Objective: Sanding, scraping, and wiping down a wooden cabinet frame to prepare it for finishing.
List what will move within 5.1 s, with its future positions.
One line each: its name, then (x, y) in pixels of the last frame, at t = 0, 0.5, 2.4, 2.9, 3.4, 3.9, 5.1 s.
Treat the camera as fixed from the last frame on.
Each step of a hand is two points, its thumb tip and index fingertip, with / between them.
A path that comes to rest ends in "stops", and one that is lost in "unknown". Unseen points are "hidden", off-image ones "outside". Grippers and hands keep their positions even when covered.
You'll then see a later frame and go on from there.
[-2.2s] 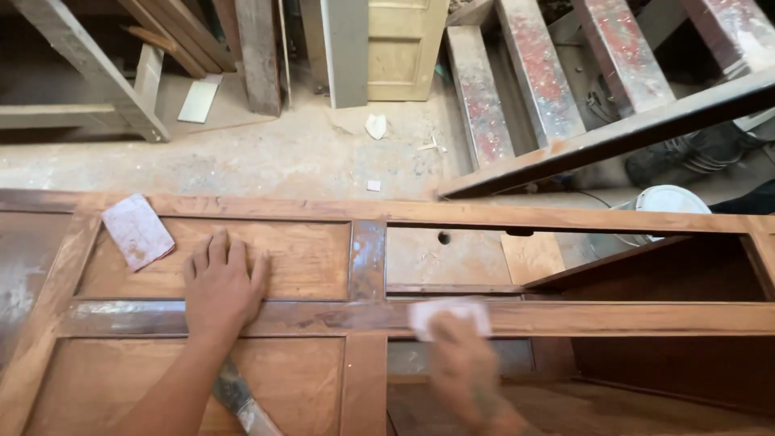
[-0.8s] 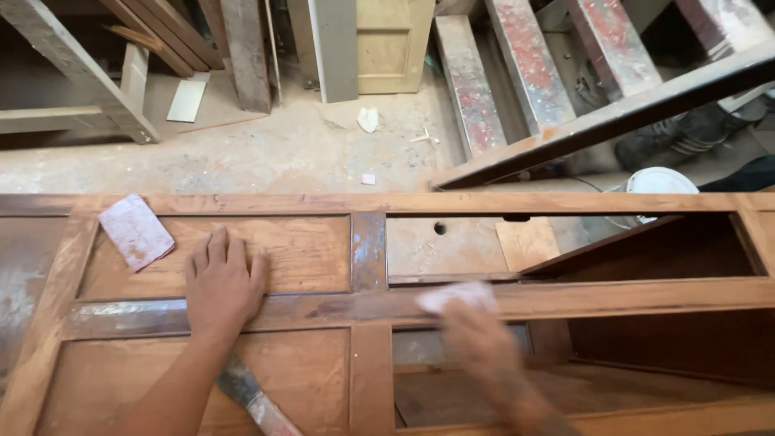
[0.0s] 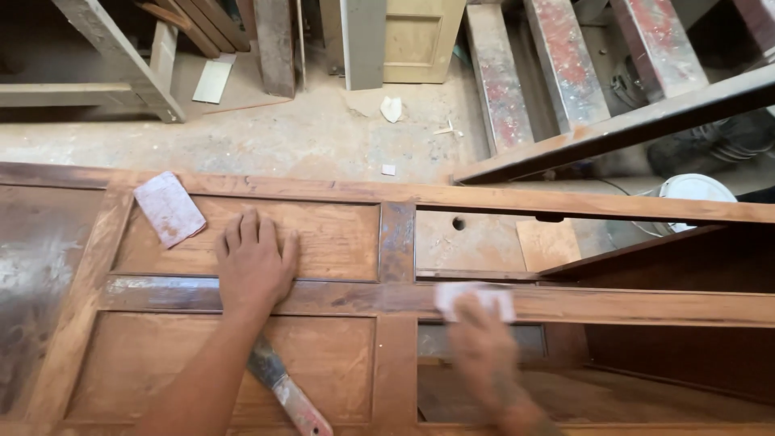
folded pale lilac sandpaper: (475, 302) (557, 304) (393, 297) (427, 298) (471, 299) (561, 302) (542, 300)
right hand: (463, 331)/(461, 313) (533, 318)/(532, 310) (409, 313)/(401, 324) (414, 317)/(408, 321) (460, 318)/(455, 318) (538, 317)/(535, 309) (535, 319)/(529, 304)

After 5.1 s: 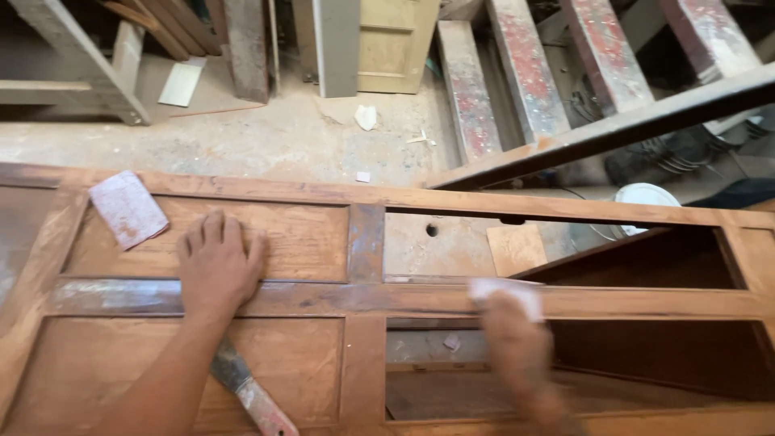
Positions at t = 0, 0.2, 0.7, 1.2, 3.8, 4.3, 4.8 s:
folded pale lilac sandpaper: (506, 297) (374, 290) (400, 287) (443, 291) (632, 431) (456, 313) (443, 300)
left hand: (259, 238)/(232, 224) (253, 240)/(230, 228) (257, 240)/(231, 226) (263, 238)/(235, 221) outside/(604, 435) (425, 330)/(441, 315) (421, 321)/(422, 314)
right hand: (500, 316)/(495, 301) (375, 320)/(368, 315) (398, 306)/(393, 308) (433, 315)/(432, 296) unknown

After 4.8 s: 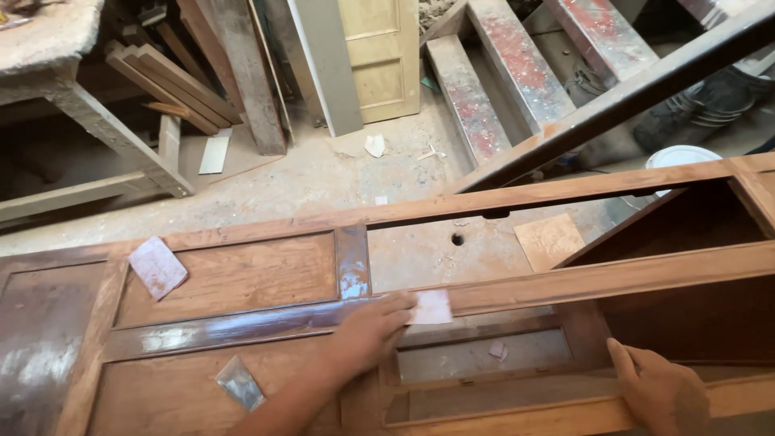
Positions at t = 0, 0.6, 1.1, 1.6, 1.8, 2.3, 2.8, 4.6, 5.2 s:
folded pale lilac sandpaper: (426, 306) (412, 306) (444, 303) (464, 302) (452, 302) (428, 308) (400, 311) (419, 313) (411, 313)
left hand: (407, 329)/(408, 322) (396, 327)/(404, 316) (420, 325)/(430, 319) (438, 326)/(451, 313) (423, 324)/(434, 310) (399, 330)/(415, 317) (384, 333)/(395, 319) (399, 330)/(411, 320) (395, 331)/(405, 321)
right hand: (615, 343)/(617, 347) (616, 343)/(620, 350) (612, 342)/(617, 349) (610, 345)/(616, 351) (613, 347)/(616, 351) (616, 350)/(620, 352) (615, 348)/(620, 351) (638, 347)/(621, 352) (623, 351)/(628, 354)

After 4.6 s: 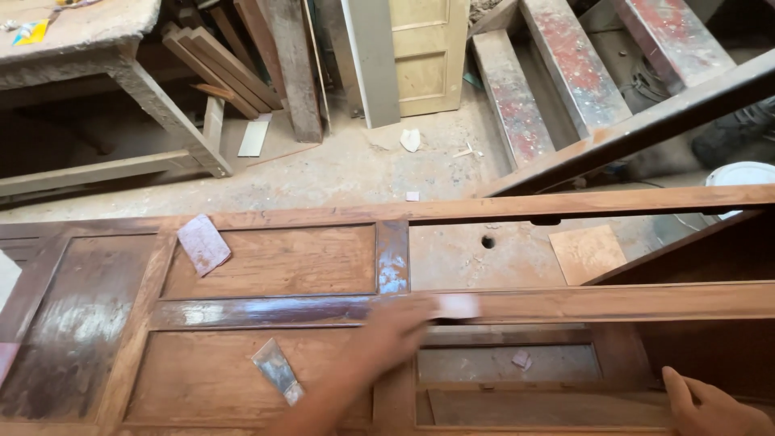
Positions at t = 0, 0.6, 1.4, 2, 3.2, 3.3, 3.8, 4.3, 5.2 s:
folded pale lilac sandpaper: (453, 306) (445, 306) (532, 299) (562, 299) (700, 289) (663, 286) (594, 285) (446, 298) (532, 291)
left hand: (431, 322)/(444, 313) (427, 323)/(437, 313) (504, 317)/(509, 313) (532, 320)/(543, 308) (552, 325)/(539, 294) (504, 321)/(496, 299) (299, 299)/(284, 294) (311, 267)/(296, 268) (315, 266)/(296, 269)
right hand: (680, 366)/(659, 369) (666, 369)/(670, 372) (667, 366)/(667, 371) (667, 367)/(661, 366) (686, 295)/(678, 281) (653, 290)/(649, 278) (622, 292)/(602, 285) (479, 296)/(466, 294) (522, 307)/(490, 298)

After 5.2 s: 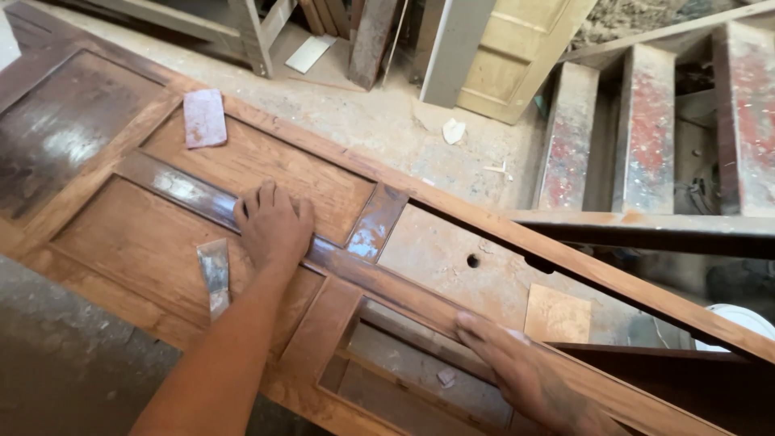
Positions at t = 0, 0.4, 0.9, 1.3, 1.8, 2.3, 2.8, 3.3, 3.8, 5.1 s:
folded pale lilac sandpaper: (494, 329) (458, 314) (433, 305) (448, 301) (427, 294) (396, 282) (358, 269) (356, 267) (345, 257) outside
left hand: (302, 200)/(282, 193) (302, 199)/(282, 192) (308, 199)/(283, 191) (306, 199)/(285, 189) (313, 199)/(286, 188) (311, 199)/(284, 188) (312, 200)/(284, 189) (314, 200)/(286, 189) (315, 195)/(287, 186) (361, 251)/(367, 244)
right hand: (476, 339)/(451, 316) (475, 336)/(446, 312) (466, 341)/(427, 306) (456, 337)/(433, 303) (440, 327)/(412, 293) (418, 310)/(387, 278) (395, 315)/(359, 270) (401, 307)/(362, 267) (372, 293)/(336, 261) outside

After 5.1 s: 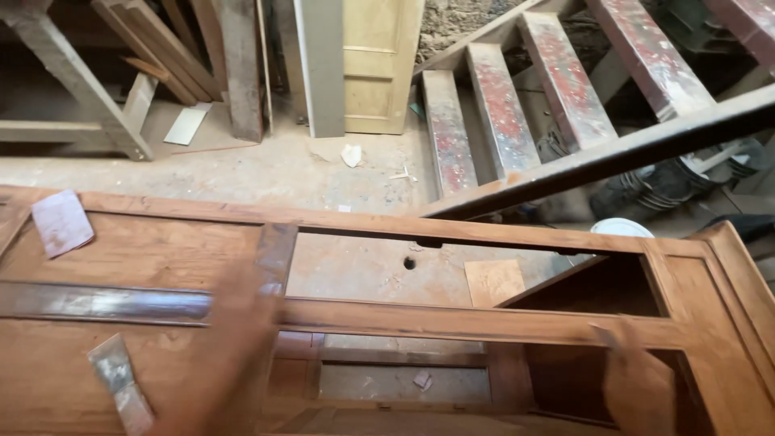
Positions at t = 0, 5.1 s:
folded pale lilac sandpaper: (609, 333) (383, 314)
right hand: (617, 344)/(615, 319) (368, 315)/(360, 314)

